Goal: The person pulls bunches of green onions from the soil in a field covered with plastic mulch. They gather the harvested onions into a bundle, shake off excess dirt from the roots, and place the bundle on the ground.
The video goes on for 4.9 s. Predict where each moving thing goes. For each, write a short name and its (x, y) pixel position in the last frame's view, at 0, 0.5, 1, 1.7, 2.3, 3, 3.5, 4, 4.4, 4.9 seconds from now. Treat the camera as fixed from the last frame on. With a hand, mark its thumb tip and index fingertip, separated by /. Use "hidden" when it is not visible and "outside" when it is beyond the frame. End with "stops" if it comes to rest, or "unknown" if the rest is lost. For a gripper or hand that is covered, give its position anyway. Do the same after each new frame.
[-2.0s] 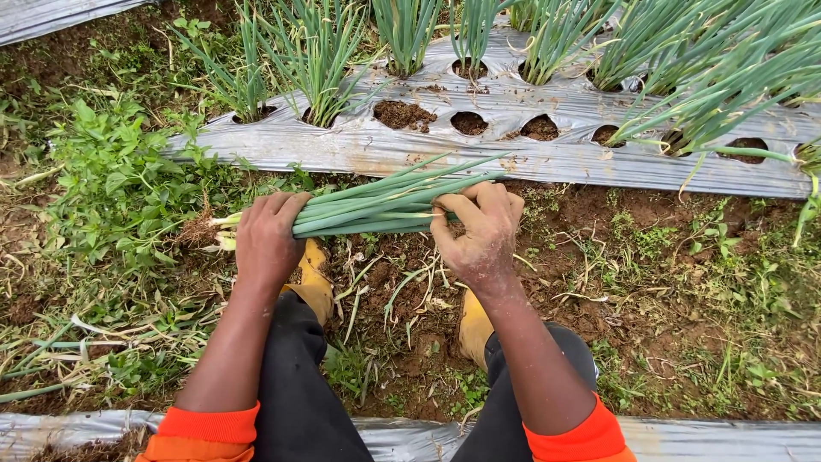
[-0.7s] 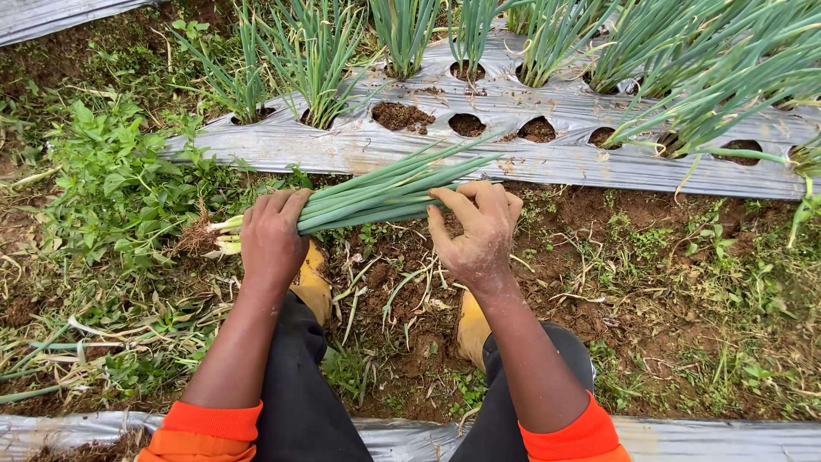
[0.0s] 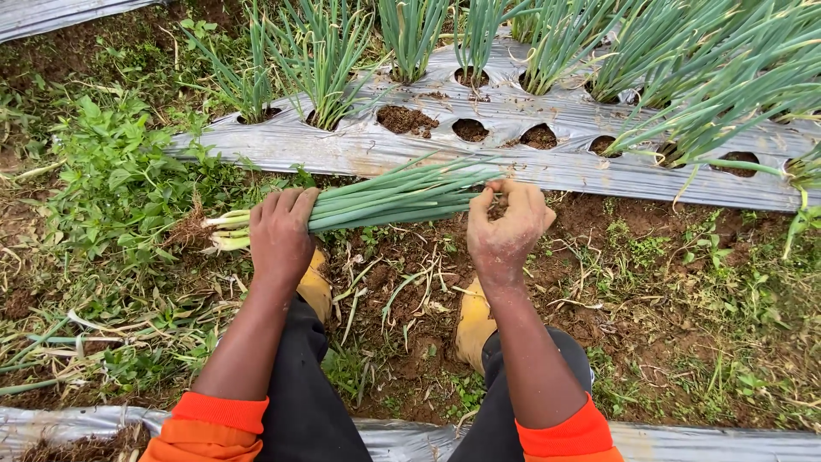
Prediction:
large bundle of green onions: (353, 208) (362, 206) (368, 212) (348, 204) (361, 215) (371, 218) (380, 223) (357, 205) (366, 218) (360, 221)
left hand: (299, 221)/(314, 193) (305, 215)/(322, 190) (323, 225)/(334, 195) (292, 227)/(303, 193) (309, 208)/(321, 191) (318, 211)/(335, 194) (337, 218)/(359, 203) (319, 216)/(326, 189) (317, 211)/(336, 193) (324, 210)/(334, 193)
right hand: (493, 192)/(489, 189) (436, 211)/(432, 193) (442, 210)/(440, 203) (534, 188)/(529, 189) (495, 215)/(491, 208) (477, 218)/(472, 213) (506, 197)/(504, 192) (603, 190)/(602, 184) (515, 216)/(507, 203) (479, 223)/(481, 213)

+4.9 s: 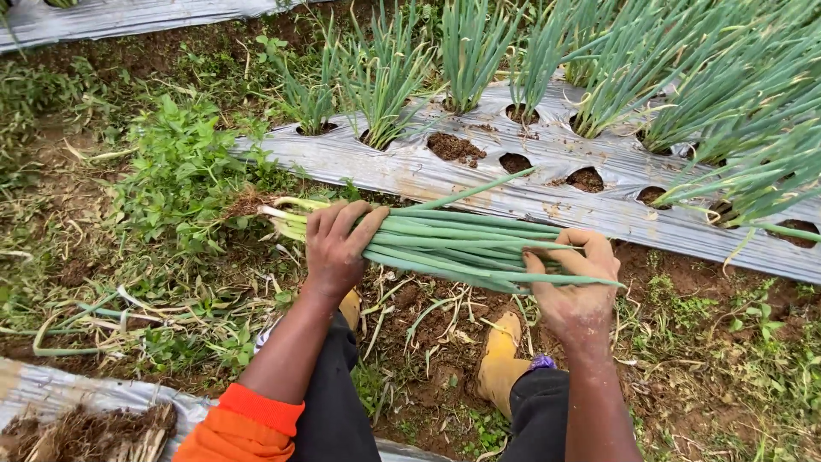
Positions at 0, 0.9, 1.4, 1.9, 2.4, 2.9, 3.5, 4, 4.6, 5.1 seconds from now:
large bundle of green onions: (410, 239) (414, 172) (408, 174) (383, 184) (392, 189) (434, 189) (445, 183) (456, 183) (388, 220) outside
left hand: (376, 225)/(389, 209) (367, 223)/(347, 189) (427, 229)/(387, 204) (400, 211)/(378, 208) (409, 216)/(394, 214) (443, 243)/(414, 210) (448, 250)/(430, 236) (452, 267)/(441, 234) (434, 312)/(427, 256) (2, 373)/(32, 355)
right hand: (529, 256)/(532, 247) (561, 221)/(560, 207) (441, 273)/(452, 216) (457, 269)/(464, 214) (425, 281)/(438, 226) (442, 272)/(451, 272) (449, 264)/(460, 237) (444, 260)/(457, 234) (404, 305)/(404, 246) (482, 138)/(483, 124)

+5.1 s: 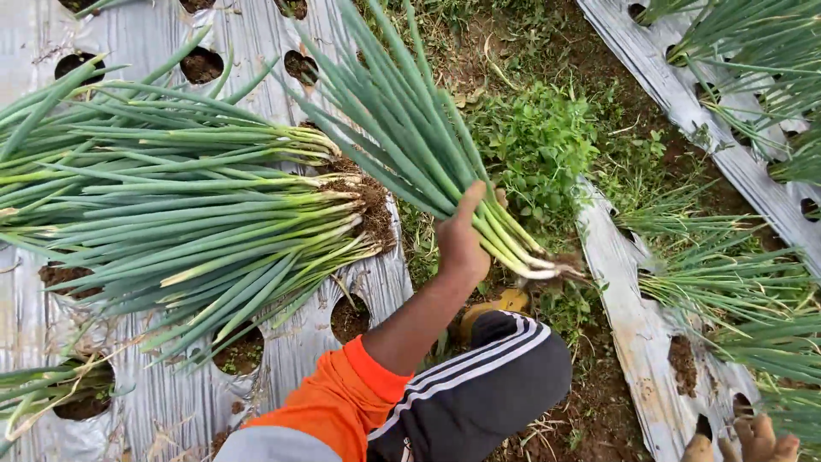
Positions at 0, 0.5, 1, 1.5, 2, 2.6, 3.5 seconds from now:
large bundle of green onions: (423, 154) (217, 149) (198, 140) (216, 141) hidden hidden hidden
left hand: (487, 182)/(483, 181) (268, 147)/(268, 169) (259, 135)/(253, 154) (301, 127)/(266, 91) (335, 142)/(325, 149) (671, 294)/(660, 308) (700, 410)/(696, 386)
right hand: (784, 423)/(780, 409) (653, 441)/(717, 448) (650, 444)/(714, 452) outside outside outside outside

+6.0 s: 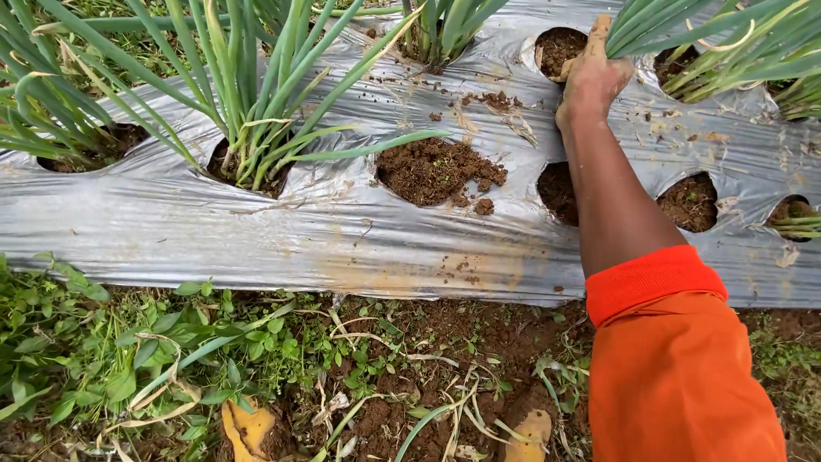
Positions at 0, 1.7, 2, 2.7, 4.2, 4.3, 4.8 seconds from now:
small bunch of green onions: (654, 23) (708, 374) (700, 314) hidden hidden hidden hidden
right hand: (610, 22)/(610, 58) (540, 255)/(531, 254) (549, 254)/(587, 258) outside/(580, 432) outside outside outside

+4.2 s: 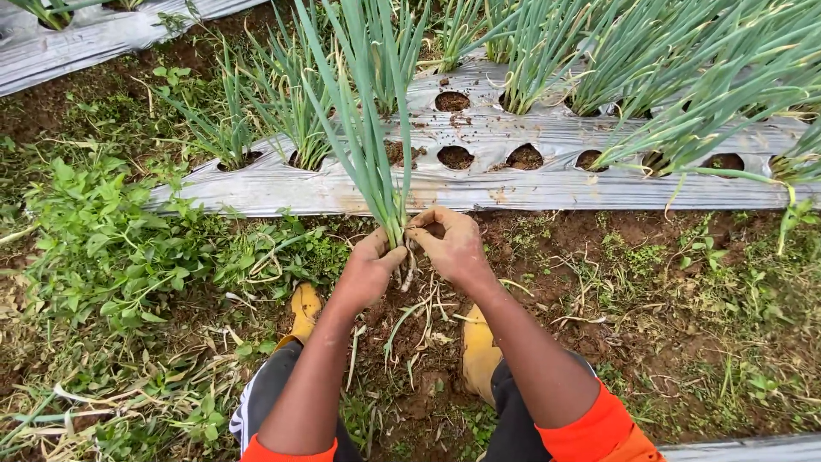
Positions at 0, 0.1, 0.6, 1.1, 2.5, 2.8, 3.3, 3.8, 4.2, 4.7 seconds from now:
small bunch of green onions: (377, 160) (372, 161) (366, 162) (363, 171) (364, 169) (365, 164) (361, 171) (379, 169) (385, 171) (387, 170)
left hand: (401, 251)/(407, 233) (398, 248)/(404, 233) (405, 237)/(392, 232) (401, 236)/(399, 236) (396, 233)/(394, 229) (393, 233)/(399, 231) (405, 236)/(397, 232) (414, 241)/(409, 241) stops
right hand: (415, 234)/(413, 226) (416, 231)/(418, 226) (429, 231)/(419, 213) (419, 219)/(418, 213) (439, 229)/(443, 195) (401, 235)/(402, 221) (415, 219)/(414, 219) (406, 230)/(402, 219) (412, 225)/(404, 218) (415, 225)/(411, 220)

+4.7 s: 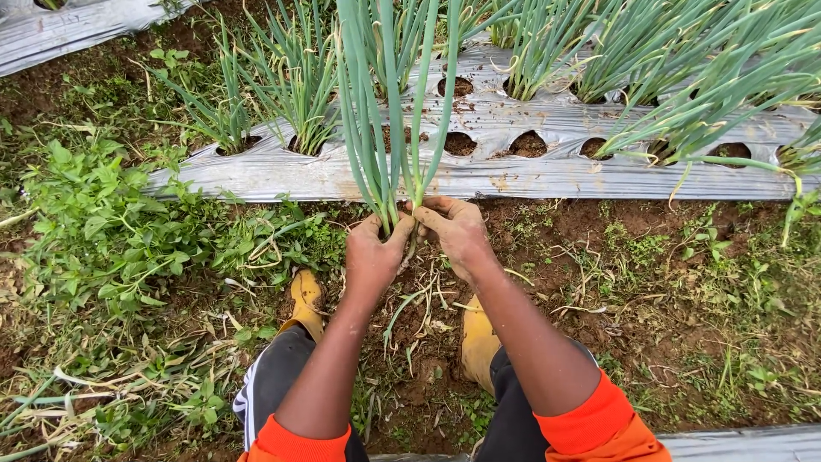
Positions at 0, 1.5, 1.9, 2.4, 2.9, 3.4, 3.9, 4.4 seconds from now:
small bunch of green onions: (389, 151) (378, 152) (364, 142) (348, 155) (358, 150) (368, 148) (373, 147) (363, 152)
left hand: (412, 224)/(410, 225) (400, 224)/(402, 221) (396, 217)/(397, 211) (396, 217)/(389, 208) (394, 210)/(391, 202) (408, 224)/(393, 210) stops
right hand: (417, 208)/(413, 203) (405, 217)/(403, 207) (408, 217)/(410, 217) (408, 213)/(405, 213) (402, 220)/(403, 222) (419, 217)/(411, 211) (412, 220)/(414, 219) (418, 207)/(411, 205)

